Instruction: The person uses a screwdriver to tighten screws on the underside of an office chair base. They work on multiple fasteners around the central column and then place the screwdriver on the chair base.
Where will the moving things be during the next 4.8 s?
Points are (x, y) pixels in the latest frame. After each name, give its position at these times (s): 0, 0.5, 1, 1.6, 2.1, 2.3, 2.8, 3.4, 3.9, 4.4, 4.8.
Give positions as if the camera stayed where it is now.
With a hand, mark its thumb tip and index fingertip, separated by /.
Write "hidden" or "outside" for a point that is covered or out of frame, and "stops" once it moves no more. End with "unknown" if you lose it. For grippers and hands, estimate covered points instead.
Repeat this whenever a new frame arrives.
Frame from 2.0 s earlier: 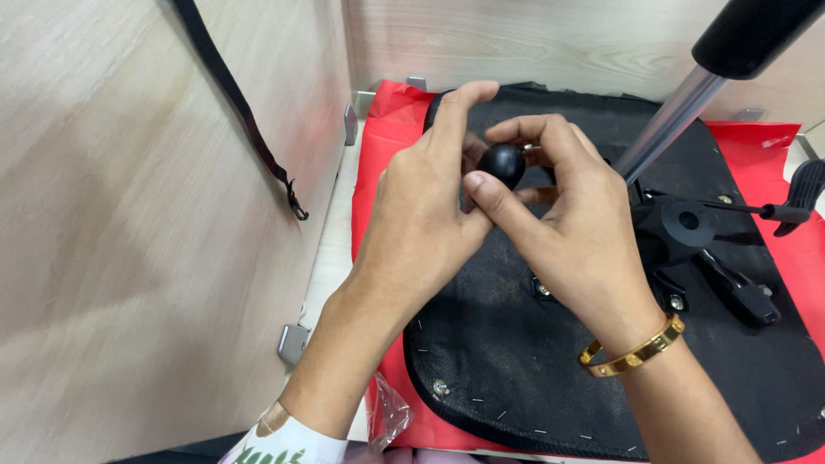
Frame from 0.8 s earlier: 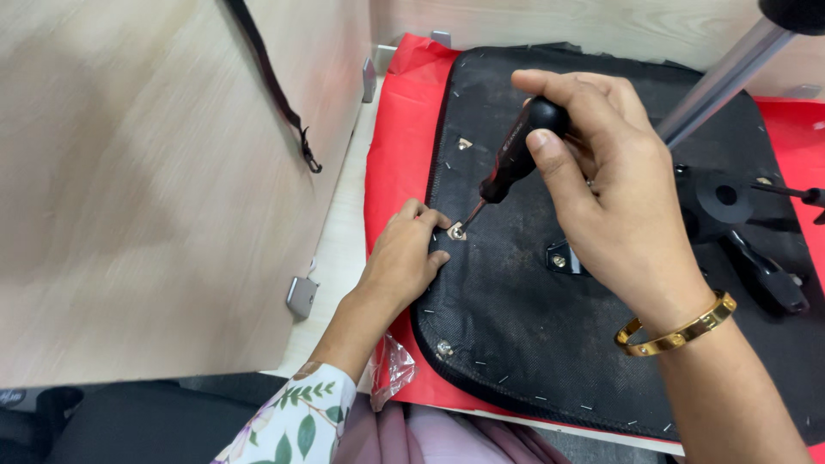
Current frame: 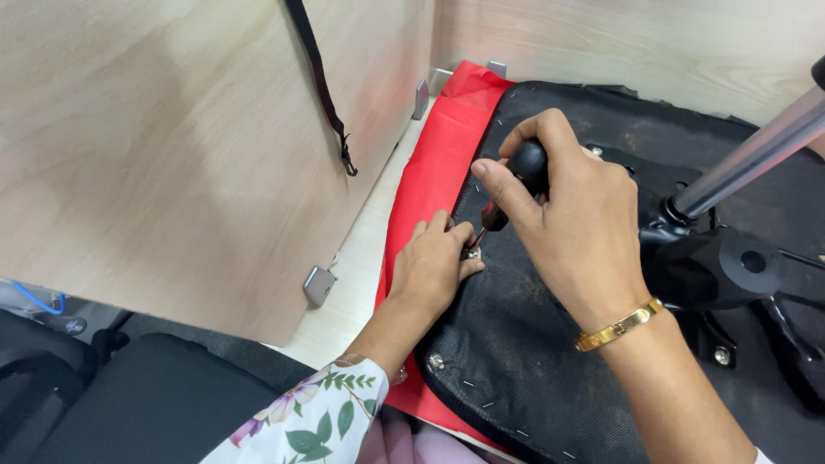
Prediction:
black and red screwdriver: (513, 184) (509, 177) (511, 152) (506, 158) (512, 147) (519, 148) (521, 150) (523, 153) (513, 147) (514, 149) (531, 147)
left hand: (481, 268)/(469, 243) (479, 260)/(468, 241) (508, 205)/(499, 146) (527, 203)/(502, 148) (521, 184)/(501, 152) (531, 180)/(514, 139) (530, 183)/(522, 139) (515, 186)/(511, 146) (508, 190)/(510, 147) (527, 175)/(521, 63) (531, 176)/(529, 116)
right hand: (482, 166)/(516, 158) (469, 163)/(513, 147) (496, 152)/(508, 124) (497, 150)/(501, 106) (517, 135)/(508, 100) (501, 145)/(525, 109) (506, 148)/(519, 104) (494, 157)/(521, 113) (502, 154)/(513, 101) (525, 161)/(504, 110) (513, 152)/(523, 104)

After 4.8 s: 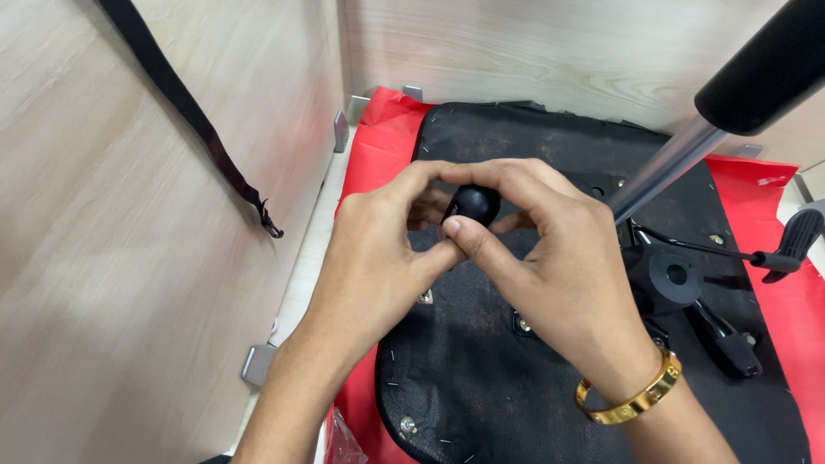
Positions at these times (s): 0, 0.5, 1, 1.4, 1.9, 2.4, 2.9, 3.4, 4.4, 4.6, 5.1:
black and red screwdriver: (468, 210) (465, 207) (455, 206) (453, 215) (442, 219) (433, 224) (455, 230) (486, 210) (465, 215) (461, 219) (463, 221)
left hand: (474, 236)/(460, 175) (492, 245)/(472, 170) (507, 215)/(494, 196) (497, 249)/(489, 230) (476, 218)/(434, 192) (477, 227)/(401, 183) (468, 260)/(443, 203) (487, 242)/(472, 181) (469, 253)/(451, 180) (474, 247)/(445, 190) (467, 250)/(458, 185)
right hand: (452, 221)/(453, 171) (449, 221)/(461, 164) (427, 225)/(451, 173) (420, 220)/(458, 189) (428, 237)/(418, 179) (437, 238)/(404, 189) (449, 224)/(442, 187) (491, 197)/(482, 165) (441, 217)/(462, 172) (432, 226)/(451, 176) (442, 224)/(467, 177)

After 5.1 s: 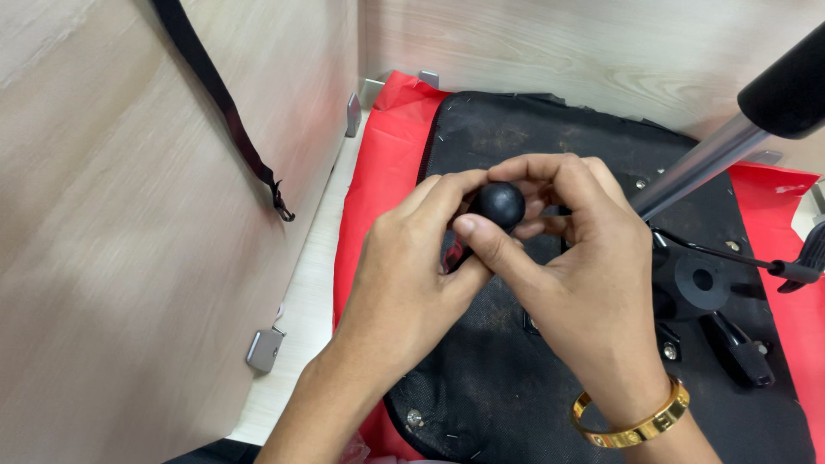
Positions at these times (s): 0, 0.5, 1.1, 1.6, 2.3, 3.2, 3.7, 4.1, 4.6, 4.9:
black and red screwdriver: (490, 214) (492, 215) (469, 212) (491, 203) (484, 195) (468, 191) (463, 193) (466, 189) stops
left hand: (491, 245)/(487, 175) (495, 246)/(484, 163) (490, 239)/(466, 192) (500, 238)/(489, 200) (482, 229)/(468, 191) (477, 222)/(461, 191) (470, 228)/(452, 200) (482, 226)/(469, 197) (500, 205)/(492, 156) (483, 214)/(484, 161)
right hand: (468, 216)/(498, 168) (467, 217)/(493, 174) (462, 229)/(466, 177) (475, 212)/(501, 164) (460, 200)/(474, 146) (454, 201)/(463, 142) (459, 211)/(457, 146) (460, 204)/(456, 143) (472, 209)/(463, 148) (464, 205)/(455, 143)

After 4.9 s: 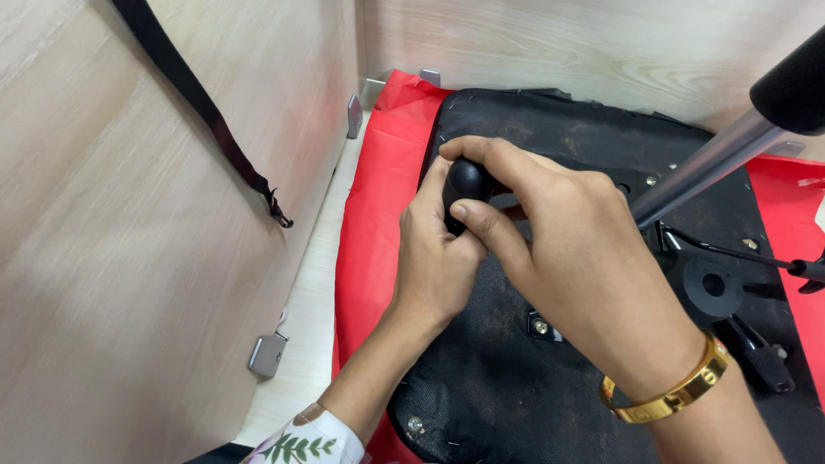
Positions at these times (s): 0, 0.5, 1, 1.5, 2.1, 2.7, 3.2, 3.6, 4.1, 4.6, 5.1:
black and red screwdriver: (464, 189) (465, 190) (464, 206) (467, 200) (484, 217) (473, 213) (476, 212) (477, 220) (473, 222) (463, 221) (460, 212)
left hand: (483, 216)/(484, 161) (485, 225)/(496, 165) (493, 223)/(494, 211) (474, 247)/(493, 219) (508, 221)/(483, 201) (502, 229)/(449, 191) (492, 236)/(460, 198) (489, 254)/(461, 211) (497, 245)/(448, 192) (481, 232)/(454, 184) (506, 210)/(492, 187)
right hand: (460, 210)/(450, 146) (468, 212)/(459, 154) (465, 228)/(450, 169) (455, 220)/(455, 168) (457, 230)/(467, 206) (436, 229)/(453, 195) (466, 240)/(449, 166) (473, 212)/(467, 163) (461, 218)/(464, 172) (474, 237)/(454, 165) (465, 228)/(441, 163)

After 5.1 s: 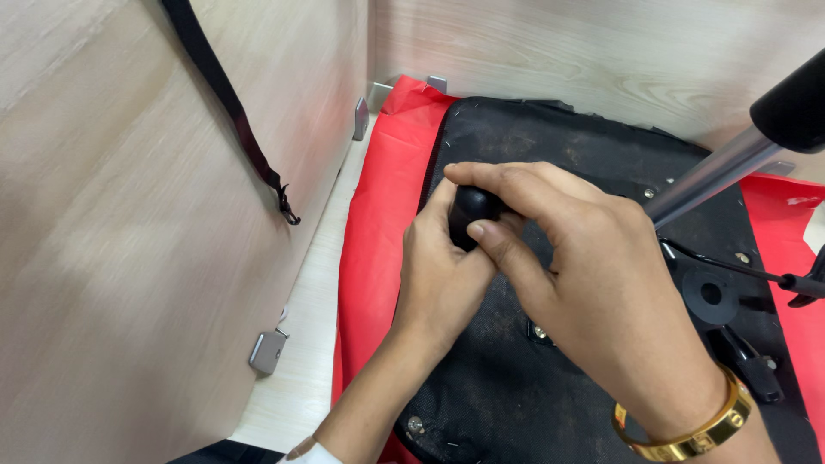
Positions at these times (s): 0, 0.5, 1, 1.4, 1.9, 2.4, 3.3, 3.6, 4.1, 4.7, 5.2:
black and red screwdriver: (472, 214) (467, 205) (474, 198) (469, 189) (462, 191) (468, 202) (478, 192) (492, 204) (482, 200) (487, 211) (488, 211)
left hand: (516, 214)/(501, 192) (511, 225)/(514, 215) (513, 196)/(501, 189) (506, 193)/(509, 189) (498, 216)/(496, 219) (499, 205)/(500, 209) (509, 219)/(515, 205) (525, 212)/(491, 195) (524, 196)/(503, 214) (526, 215)/(514, 200) (523, 245)/(513, 248)
right hand: (478, 229)/(458, 165) (459, 227)/(462, 169) (477, 217)/(467, 159) (463, 205)/(462, 148) (446, 210)/(457, 160) (467, 222)/(461, 170) (469, 206)/(478, 166) (495, 225)/(489, 170) (470, 223)/(476, 166) (492, 233)/(468, 166) (479, 230)/(476, 179)

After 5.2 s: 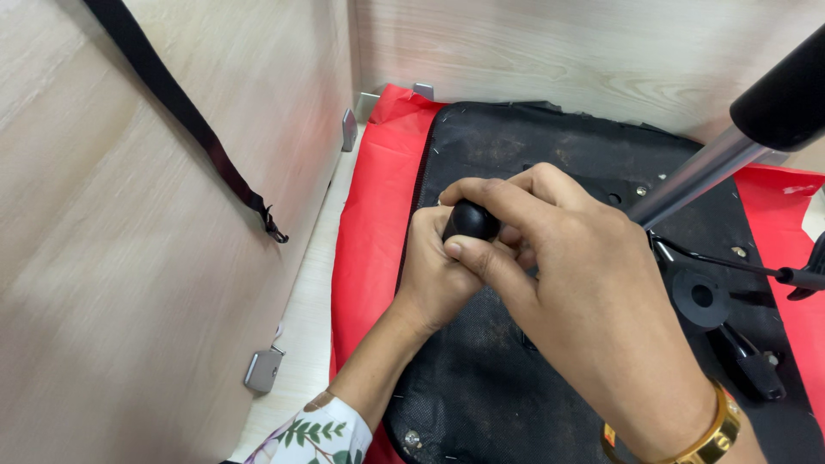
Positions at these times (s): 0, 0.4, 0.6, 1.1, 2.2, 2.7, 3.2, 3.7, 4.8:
black and red screwdriver: (470, 224) (477, 230) (475, 234) (461, 236) (481, 224) (476, 226) (486, 215) (456, 229) (459, 216)
left hand: (510, 254)/(499, 258) (516, 252)/(506, 249) (516, 256)/(501, 255) (502, 231)/(486, 214) (505, 225)/(484, 228) (504, 235)/(479, 244) (525, 228)/(505, 232) (484, 241)/(446, 194) (490, 252)/(502, 225)
right hand: (460, 246)/(455, 194) (476, 250)/(452, 189) (479, 260)/(448, 195) (469, 257)/(430, 195) (447, 238)/(445, 191) (436, 242)/(446, 175) (457, 236)/(455, 178) (458, 243)/(428, 178) (432, 240)/(444, 185)

